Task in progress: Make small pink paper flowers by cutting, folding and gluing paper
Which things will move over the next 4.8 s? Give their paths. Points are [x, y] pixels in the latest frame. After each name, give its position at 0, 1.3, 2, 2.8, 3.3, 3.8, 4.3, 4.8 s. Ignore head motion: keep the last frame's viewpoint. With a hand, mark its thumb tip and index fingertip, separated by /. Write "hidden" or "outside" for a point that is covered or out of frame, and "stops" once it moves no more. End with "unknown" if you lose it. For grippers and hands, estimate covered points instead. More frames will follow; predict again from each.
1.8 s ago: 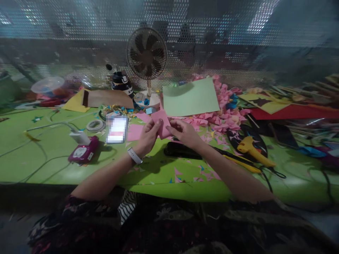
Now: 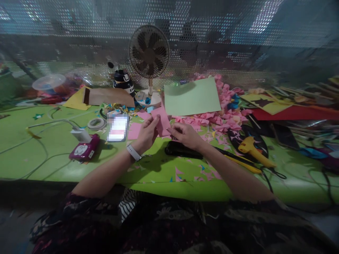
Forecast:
folded pink paper: [162, 121] [169, 134] [160, 125] [163, 117] [161, 115] [157, 111] stops
black-handled scissors: hidden [180, 137] [180, 137] [180, 134] [180, 123] [181, 120] stops
pink paper rectangle: hidden [173, 112] [174, 124] [161, 131] stops
left hand: [162, 114]/[162, 117] [168, 128]/[165, 131] [164, 124]/[161, 124] [160, 117]/[157, 120] [158, 115]/[155, 118] [153, 112]/[152, 114] [152, 111]/[151, 111] [154, 112]/[152, 114]
right hand: [166, 129]/[173, 136] [176, 123]/[181, 128] [176, 119]/[180, 123] [181, 143]/[184, 139] [182, 129]/[183, 126] [186, 119]/[181, 126] [185, 118]/[182, 127] [184, 116]/[182, 126]

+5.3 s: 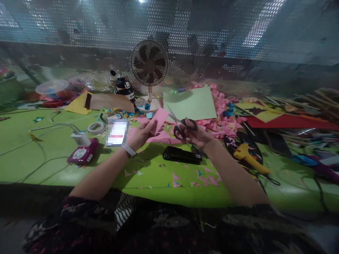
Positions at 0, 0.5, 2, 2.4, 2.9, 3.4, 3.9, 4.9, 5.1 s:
folded pink paper: [159, 119] [159, 119] [150, 124] [142, 112] [159, 125] [164, 126] stops
black-handled scissors: [179, 124] [180, 125] [174, 132] [168, 135] [167, 140] stops
left hand: [157, 122]/[156, 124] [157, 122]/[154, 126] [151, 121]/[148, 126] [143, 113]/[142, 115] [160, 123]/[157, 126] [164, 126]/[163, 125] [169, 132]/[169, 129] [169, 133]/[167, 131] [169, 133]/[167, 131]
right hand: [181, 118]/[179, 130] [183, 121]/[181, 132] [176, 136]/[179, 136] [172, 139]/[173, 138] [171, 131]/[166, 122] [169, 128]/[170, 131] [169, 128]/[171, 132] [168, 129]/[171, 133] [170, 126]/[175, 129]

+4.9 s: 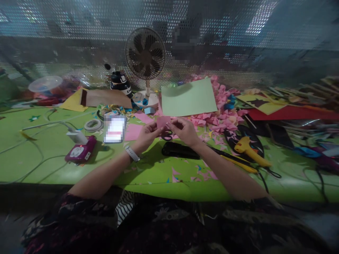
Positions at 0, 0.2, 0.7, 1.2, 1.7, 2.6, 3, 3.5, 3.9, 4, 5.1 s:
folded pink paper: [164, 123] [164, 123] [166, 123] [167, 120] [166, 120] [169, 123] [157, 121] [156, 120] [153, 116] [153, 116] [151, 112]
left hand: [167, 128]/[165, 126] [167, 128]/[166, 127] [168, 130]/[165, 122] [165, 126]/[161, 118] [164, 125]/[160, 115] [158, 121]/[159, 114] [160, 124]/[159, 123] [156, 117]/[152, 123] [153, 116]/[151, 120] [153, 115]/[149, 120] [148, 113]/[149, 114]
right hand: [166, 124]/[169, 128] [168, 121]/[173, 124] [167, 121]/[173, 125] [166, 124]/[172, 131] [169, 130]/[171, 133] [173, 128]/[178, 131] [168, 132]/[167, 130] [170, 139]/[170, 134] [172, 137]/[173, 135] [173, 135]/[174, 133] unknown

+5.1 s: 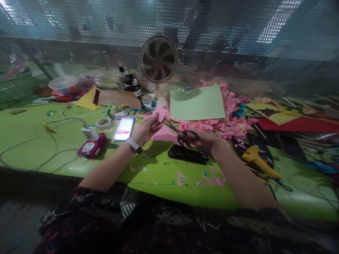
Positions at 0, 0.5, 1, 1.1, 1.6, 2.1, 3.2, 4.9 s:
folded pink paper: [160, 114] [161, 115] [166, 117] [166, 117] [165, 119] [164, 119] [158, 114] [165, 127]
black-handled scissors: hidden [181, 135] [184, 127] [184, 127] [182, 128] [182, 127] [181, 124] [172, 138]
left hand: [158, 115]/[158, 115] [158, 115]/[159, 115] [163, 119]/[162, 121] [164, 120]/[162, 121] [168, 123]/[166, 125] [167, 124]/[166, 125] [162, 118]/[160, 120] [170, 132]/[163, 135]

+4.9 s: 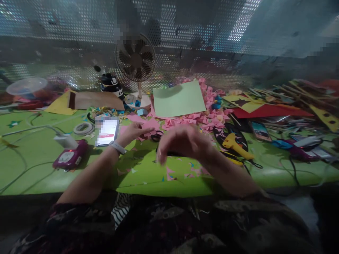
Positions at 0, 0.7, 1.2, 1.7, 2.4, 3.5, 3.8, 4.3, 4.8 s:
folded pink paper: [150, 126] [149, 130] [153, 128] [157, 124] [152, 129] [153, 130] [154, 130] [156, 130] [157, 126]
small pink paper piece: hidden hidden hidden hidden [170, 125] [173, 124] [172, 129] [162, 129] hidden
left hand: [155, 130]/[149, 134] [153, 137]/[146, 139] [151, 139]/[143, 140] [154, 120]/[150, 129] [153, 126]/[150, 130] [154, 128]/[150, 131] [154, 128]/[151, 131] [155, 128]/[151, 131] [157, 128]/[157, 131]
right hand: [171, 130]/[157, 149] [159, 121]/[161, 116] [160, 127]/[163, 128] [162, 124]/[162, 122] [172, 132]/[175, 131] [172, 123]/[177, 126] [166, 123]/[177, 129] [158, 135]/[152, 132] [158, 128]/[159, 128]

